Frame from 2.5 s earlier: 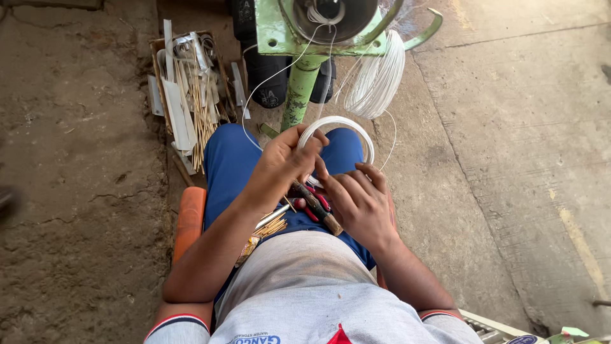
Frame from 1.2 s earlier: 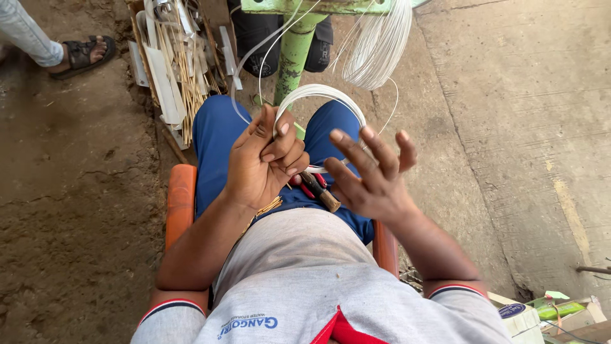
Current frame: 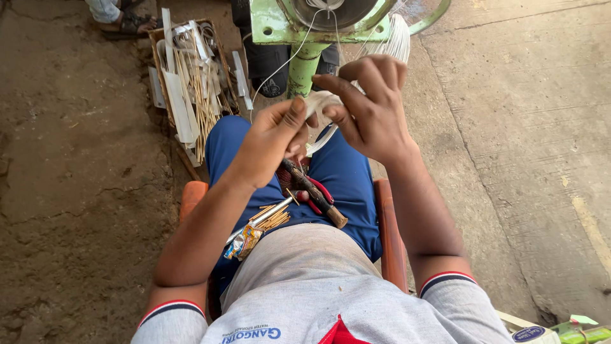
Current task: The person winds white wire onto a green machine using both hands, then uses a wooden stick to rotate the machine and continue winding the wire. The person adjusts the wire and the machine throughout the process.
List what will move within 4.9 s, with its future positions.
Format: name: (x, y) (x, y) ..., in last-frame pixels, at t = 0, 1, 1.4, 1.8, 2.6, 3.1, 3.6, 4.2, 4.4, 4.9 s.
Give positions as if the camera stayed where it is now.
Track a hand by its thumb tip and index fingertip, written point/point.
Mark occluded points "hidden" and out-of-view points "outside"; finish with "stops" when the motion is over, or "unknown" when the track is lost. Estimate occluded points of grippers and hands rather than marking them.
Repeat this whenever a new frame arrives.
small coil of white wire: (320, 122) (328, 143) (321, 147) (325, 151) (318, 158) (321, 159) (320, 148) (318, 133) (321, 132) (325, 132)
left hand: (296, 102)/(314, 128) (310, 153)/(332, 128) (300, 153)/(337, 102) (320, 171)/(335, 107) (309, 169)/(336, 133) (292, 151)/(307, 165) (287, 135)/(308, 150) (287, 112)/(310, 128) (295, 126)/(314, 133) (314, 140)/(331, 142)
right hand: (321, 109)/(318, 74) (350, 114)/(338, 101) (335, 145)/(337, 118) (306, 208)/(355, 109) (318, 189)/(323, 139) (318, 199)/(330, 135) (330, 133)/(319, 98) (326, 103)/(331, 90) (335, 117)/(325, 91) (333, 110)/(327, 88)

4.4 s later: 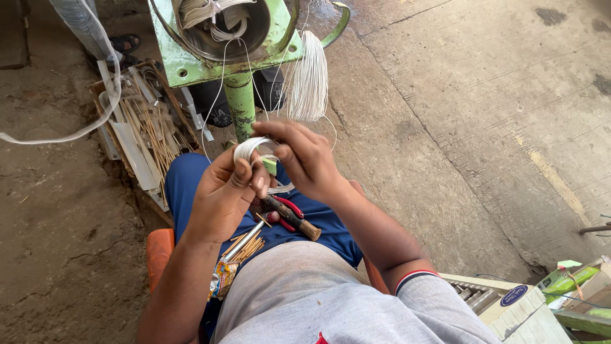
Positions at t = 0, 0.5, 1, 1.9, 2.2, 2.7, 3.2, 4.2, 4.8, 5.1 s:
small coil of white wire: (264, 162) (268, 162) (266, 159) (265, 154) (270, 152) (270, 155) (276, 159) (275, 169) (265, 167) (265, 169)
left hand: (237, 163)/(260, 163) (257, 173)/(277, 169) (250, 165)/(275, 151) (245, 132)/(275, 116) (248, 136)/(280, 116) (249, 129)/(287, 120) (248, 136)/(249, 125) (231, 134)/(264, 139) (233, 151)/(262, 150) (239, 154)/(267, 155)
right hand: (271, 146)/(259, 123) (271, 138)/(259, 121) (277, 135)/(266, 123) (275, 175)/(278, 128) (277, 178)/(289, 129) (279, 172)/(281, 146) (297, 174)/(291, 137) (293, 179)/(287, 151) (279, 171)/(291, 117) (274, 142)/(278, 132)

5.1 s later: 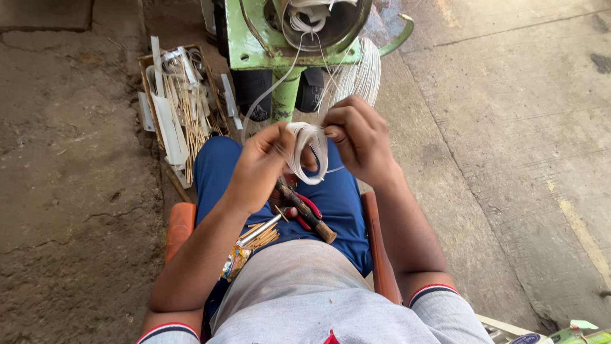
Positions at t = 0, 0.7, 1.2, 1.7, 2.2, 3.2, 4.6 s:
small coil of white wire: (307, 153) (313, 144) (325, 135) (316, 111) (316, 111) (316, 99) (309, 103)
left hand: (287, 133)/(310, 140) (307, 146)/(314, 134) (313, 129)/(330, 130) (302, 83)/(331, 68) (306, 79)/(336, 79) (304, 69)/(334, 64) (303, 73)/(327, 62)
right hand: (323, 128)/(327, 119) (327, 123)/(322, 105) (333, 113)/(350, 97) (325, 112)/(340, 84) (333, 117)/(335, 87) (335, 101)/(336, 76) (326, 104)/(330, 73)

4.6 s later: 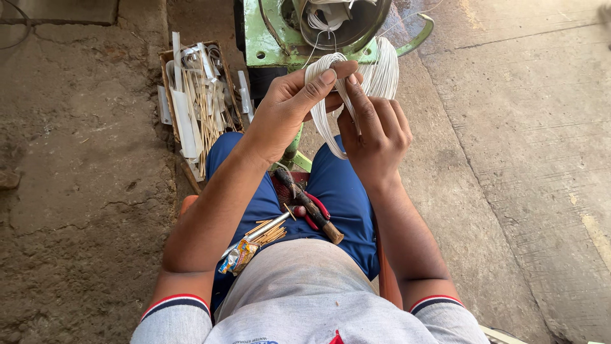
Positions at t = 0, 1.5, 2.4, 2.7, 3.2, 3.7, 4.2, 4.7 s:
left hand: (327, 75)/(351, 65) (325, 85)/(348, 75) stops
right hand: (346, 107)/(353, 76) (344, 114)/(351, 84) (343, 115)/(352, 86) stops

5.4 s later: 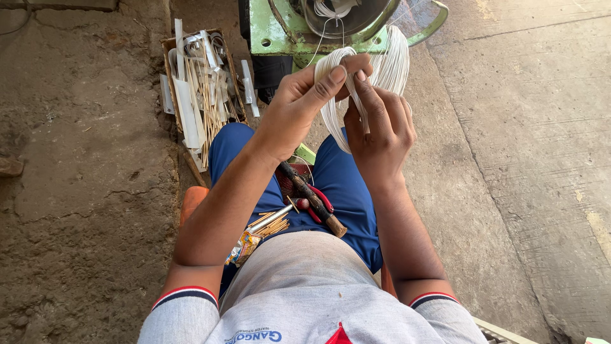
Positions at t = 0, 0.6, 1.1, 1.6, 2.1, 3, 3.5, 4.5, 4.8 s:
small coil of white wire: (342, 97) (345, 91) (343, 81) (346, 73) (340, 70) (345, 42) (346, 34) (346, 30) (347, 26)
left hand: (337, 76)/(362, 65) (343, 52)/(372, 47) (331, 32)/(363, 38) (340, 32)/(365, 23) (331, 39)/(354, 38) (315, 72)/(335, 27) (322, 58)/(335, 21) (324, 55)/(338, 12) (324, 64)/(322, 31)
right hand: (354, 105)/(360, 75) (356, 95)/(359, 65) (367, 85)/(361, 54) (366, 75)/(364, 37) (363, 73)/(364, 34) (353, 27)/(357, 4) (359, 19)/(363, 11) (365, 18)/(365, 5) (369, 19)/(371, 9)

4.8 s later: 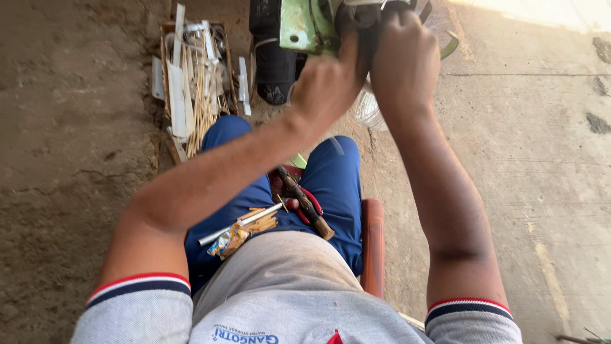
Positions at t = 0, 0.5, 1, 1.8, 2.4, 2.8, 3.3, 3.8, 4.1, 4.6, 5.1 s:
small coil of white wire: (368, 33) (372, 46) (372, 43) (376, 49) (373, 31) (370, 40) (373, 41) (372, 40) (373, 39) (374, 44) (373, 36)
left hand: (338, 66)/(343, 34) (343, 57)/(339, 40) (340, 58)/(332, 53) (346, 56)/(341, 43) (337, 46)/(325, 45) (342, 53)/(343, 31) (338, 49)/(342, 33) stops
right hand: (391, 30)/(395, 21) (383, 60)/(379, 21) (383, 54)/(378, 14) (387, 61)/(385, 28) (380, 18)/(379, 8) (391, 43)/(385, 17) (394, 73)/(384, 17) (390, 57)/(379, 9) (388, 63)/(381, 4) (399, 58)/(392, 18) (394, 49)/(390, 5)

